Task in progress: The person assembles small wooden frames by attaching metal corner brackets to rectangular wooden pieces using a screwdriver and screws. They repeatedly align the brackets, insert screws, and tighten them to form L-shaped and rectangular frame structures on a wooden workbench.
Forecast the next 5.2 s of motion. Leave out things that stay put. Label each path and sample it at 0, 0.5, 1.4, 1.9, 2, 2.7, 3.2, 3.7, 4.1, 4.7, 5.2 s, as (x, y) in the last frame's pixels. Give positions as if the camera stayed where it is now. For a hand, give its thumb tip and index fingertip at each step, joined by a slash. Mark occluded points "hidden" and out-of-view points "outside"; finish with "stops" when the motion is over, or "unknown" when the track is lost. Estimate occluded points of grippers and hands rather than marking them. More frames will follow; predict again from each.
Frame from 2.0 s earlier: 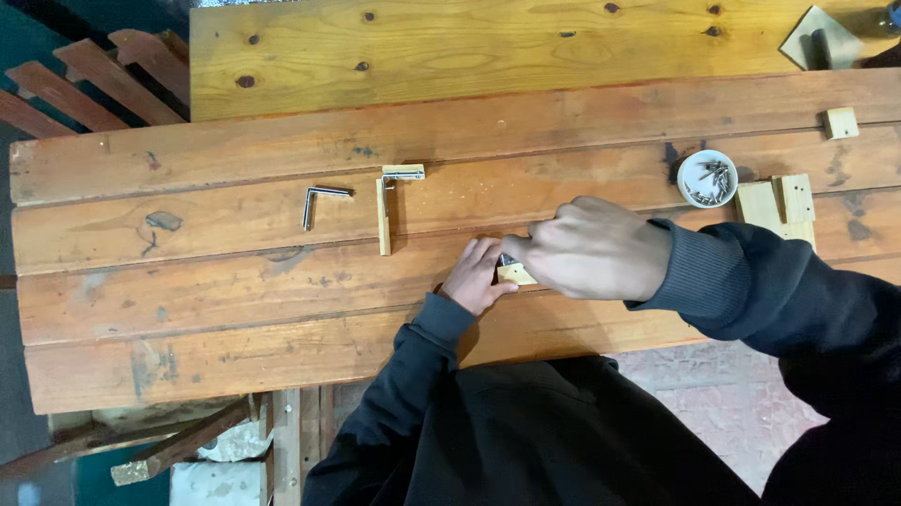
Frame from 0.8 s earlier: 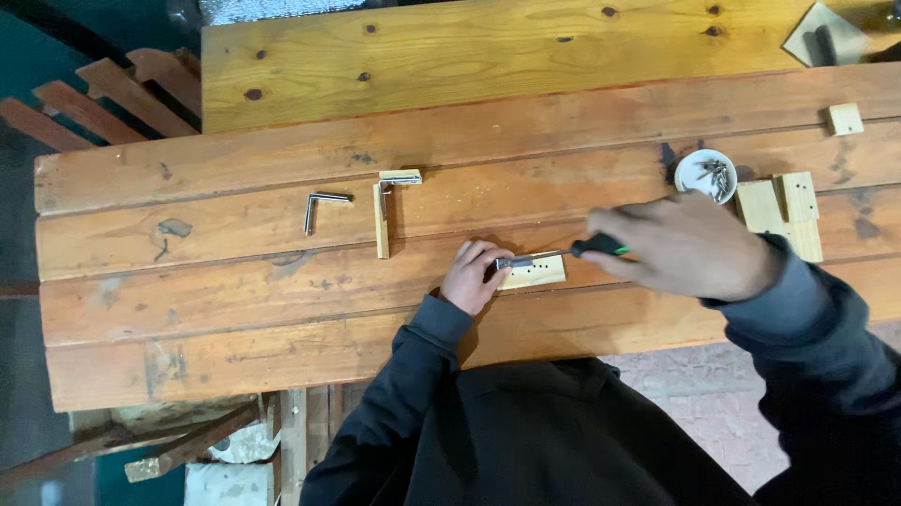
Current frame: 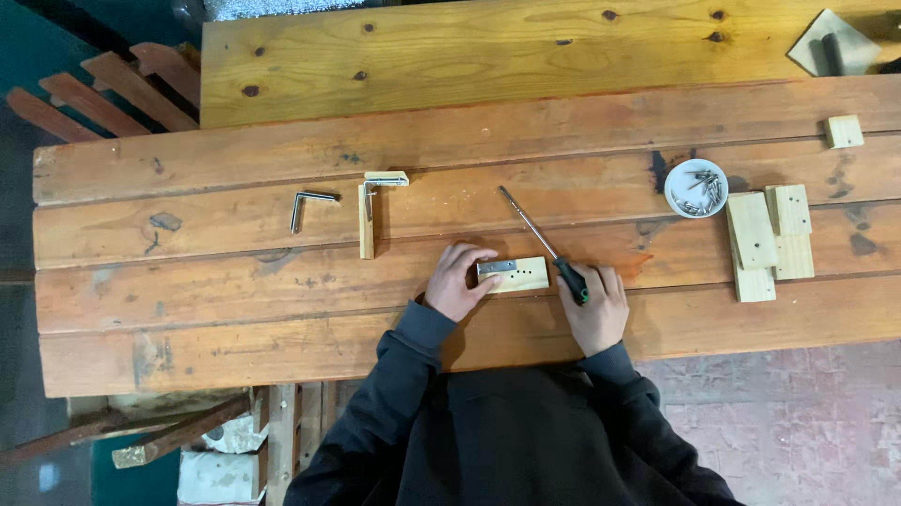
small metal screw: hidden hidden hidden hidden hidden (580, 268) (524, 269) (516, 265) stops
left hand: (496, 280)/(494, 256) (508, 267)/(500, 237) (642, 232)/(646, 220) (637, 226)/(640, 214) (640, 226)/(643, 214) (576, 268)/(578, 267) (500, 299)/(482, 299) (504, 279)/(494, 255) (506, 276)/(498, 262) (511, 270)/(504, 262) (512, 271)/(510, 263)
right hand: (561, 280)/(572, 267) (574, 281)/(590, 267) (678, 201)/(683, 195) (674, 202)/(680, 198) (674, 204)/(680, 199) (589, 268)/(587, 262) (524, 272)/(529, 269) (519, 267)/(525, 263) (517, 269)/(518, 266) (514, 268)/(510, 269) (522, 269)/(520, 267)

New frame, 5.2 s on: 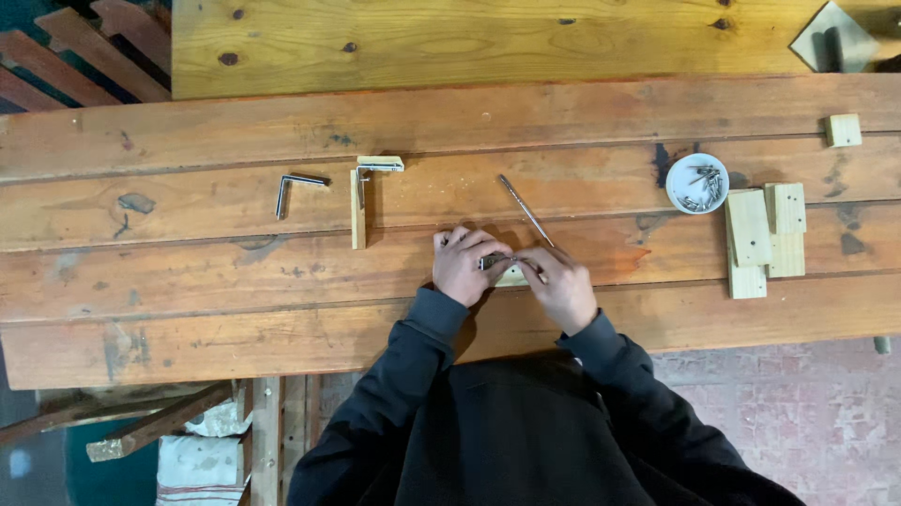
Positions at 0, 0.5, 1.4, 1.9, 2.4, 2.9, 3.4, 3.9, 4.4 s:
screwdriver with black and green handle: (545, 236) (576, 246) (588, 260) (585, 260) (580, 261) (546, 261) (539, 256) (518, 256) (550, 253)
right hand: (522, 262)/(521, 259) (588, 269)/(601, 258) (600, 264)/(631, 259) (597, 264)/(626, 259) (594, 270)/(627, 263) (598, 268)/(577, 264) (567, 260)/(576, 275) (546, 259)/(543, 257) (582, 268)/(547, 256)

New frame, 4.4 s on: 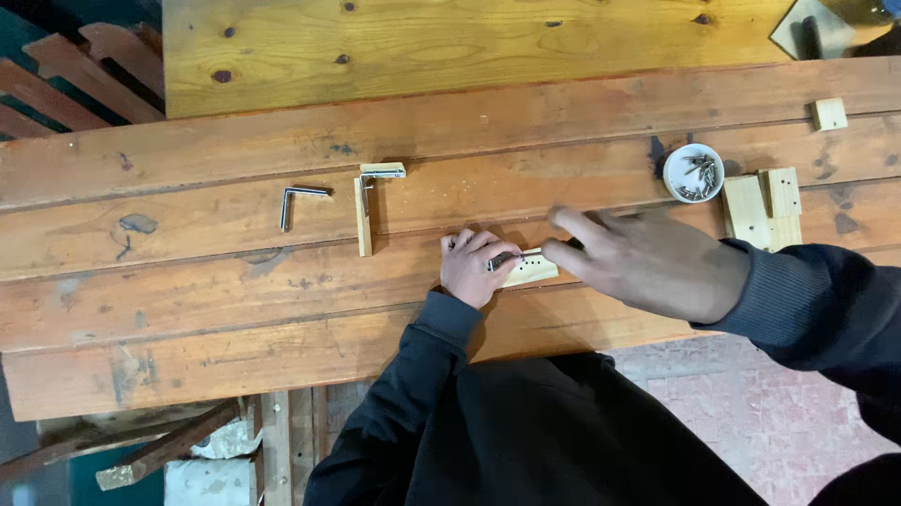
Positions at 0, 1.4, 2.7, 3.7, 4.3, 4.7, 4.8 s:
screwdriver with black and green handle: (563, 246) (546, 254) (551, 260) (555, 264) (553, 257) stops
right hand: (596, 258)/(562, 249) (566, 261)/(554, 240) (579, 276)/(574, 257) (553, 267)/(585, 269) (567, 267)/(580, 265) (569, 262)/(586, 261) (564, 268)/(586, 260)

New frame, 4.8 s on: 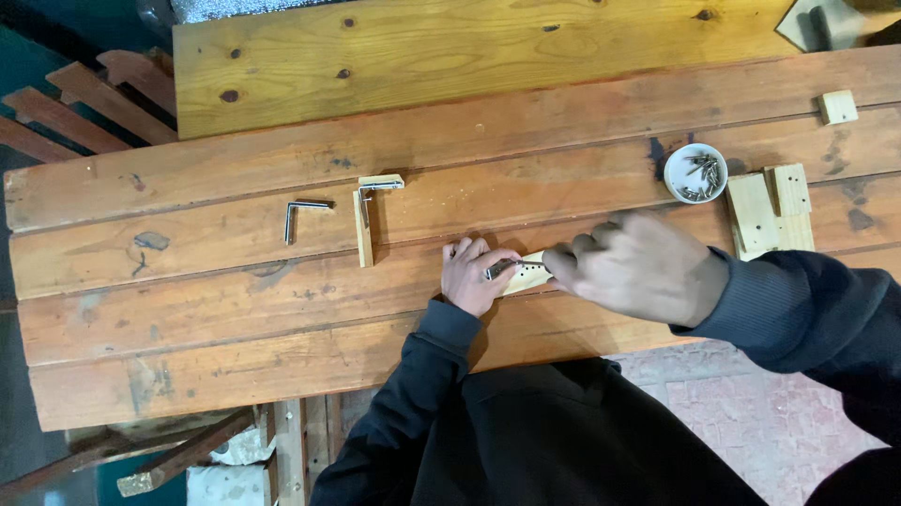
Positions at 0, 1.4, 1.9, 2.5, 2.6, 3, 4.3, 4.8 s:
screwdriver with black and green handle: (549, 263) (542, 260) (553, 265) (546, 261) (556, 263) (601, 240) (584, 214) (584, 214)
wooden block with metal corner bracket: (525, 274) (523, 276) (526, 273) (525, 273) (527, 273) (527, 274) (532, 268) (537, 258)
left hand: (520, 268)/(514, 256) (520, 268)/(515, 255) (520, 269)/(515, 257) (520, 268)/(516, 256) (520, 269)/(516, 257) (519, 268)/(514, 261) (520, 292)/(498, 244) (520, 279)/(502, 226)
right hand: (558, 275)/(579, 266) (558, 274)/(569, 269) (570, 270)/(574, 270) (559, 278)/(563, 267) (566, 275)/(573, 262) (601, 257)/(663, 245) (550, 283)/(556, 242) (555, 273)/(555, 239)

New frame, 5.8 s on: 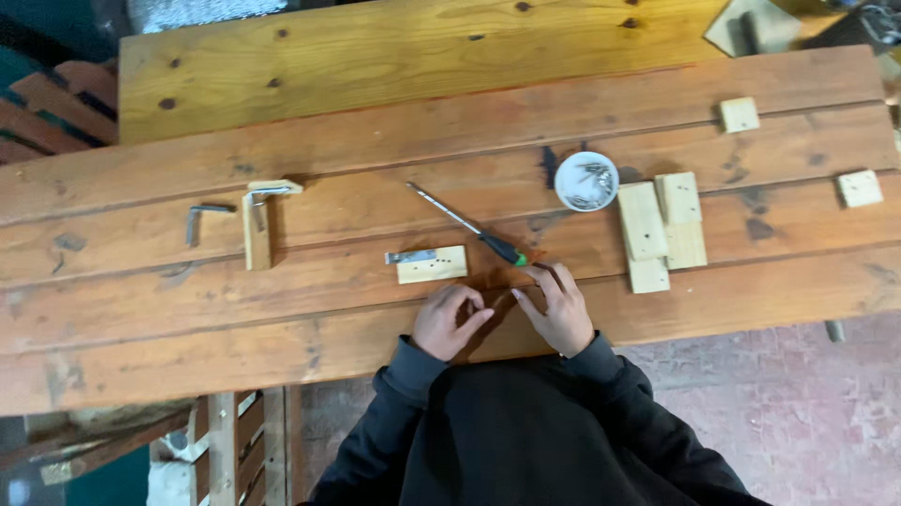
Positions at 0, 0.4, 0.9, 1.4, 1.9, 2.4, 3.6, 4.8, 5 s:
rectangular wooden piece with drilled holes: (642, 221) (642, 221) (642, 221) (642, 220) (642, 231) (602, 260) (435, 310) (357, 308) (358, 305)
left hand: (493, 311)/(479, 307) (567, 282)/(558, 280) (586, 266)/(579, 265) (589, 264)/(583, 264) (588, 261)/(583, 262) (578, 273)/(573, 216) (398, 299)/(395, 325) (374, 326)/(367, 290) (372, 324)/(366, 287)
right hand: (515, 291)/(521, 269) (606, 274)/(628, 256) (628, 258)/(674, 229) (627, 258)/(671, 228) (638, 262)/(672, 248) (614, 290)/(650, 277) (461, 330)/(464, 279) (371, 322)/(369, 289) (374, 321)/(370, 286)

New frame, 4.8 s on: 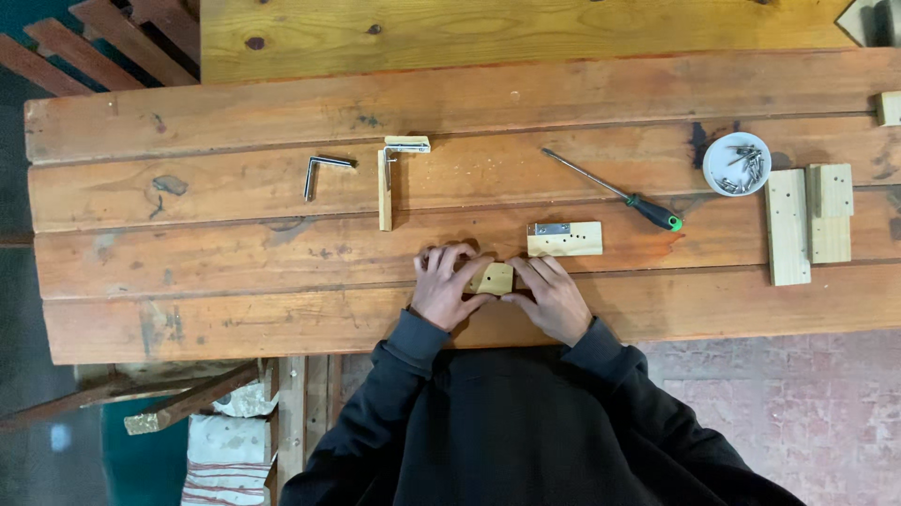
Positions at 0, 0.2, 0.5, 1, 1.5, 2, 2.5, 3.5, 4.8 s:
wooden block with metal corner bracket: (565, 239) (565, 239) (565, 239) (567, 245) (559, 241) (552, 239) (545, 250) (547, 243) (556, 246)
rectangular wooden piece with drilled holes: (483, 278) (485, 275) (485, 272) (493, 252) (498, 245) (491, 247) (498, 241) (502, 244) (506, 243)
left hand: (491, 298)/(491, 260) (490, 295)/(490, 257) (497, 295)/(495, 251) (505, 274)/(497, 237) (509, 271)/(500, 215) (469, 280)/(458, 224) (476, 268)/(470, 225) (488, 266)/(487, 226) (506, 262)/(518, 242)
right hand: (503, 293)/(506, 260) (506, 293)/(508, 257) (568, 268)/(579, 233) (586, 260)/(589, 223) (569, 259)/(565, 220) (562, 258)/(552, 216) (555, 269)/(544, 231) (558, 260)/(546, 221) (564, 266)/(553, 227)

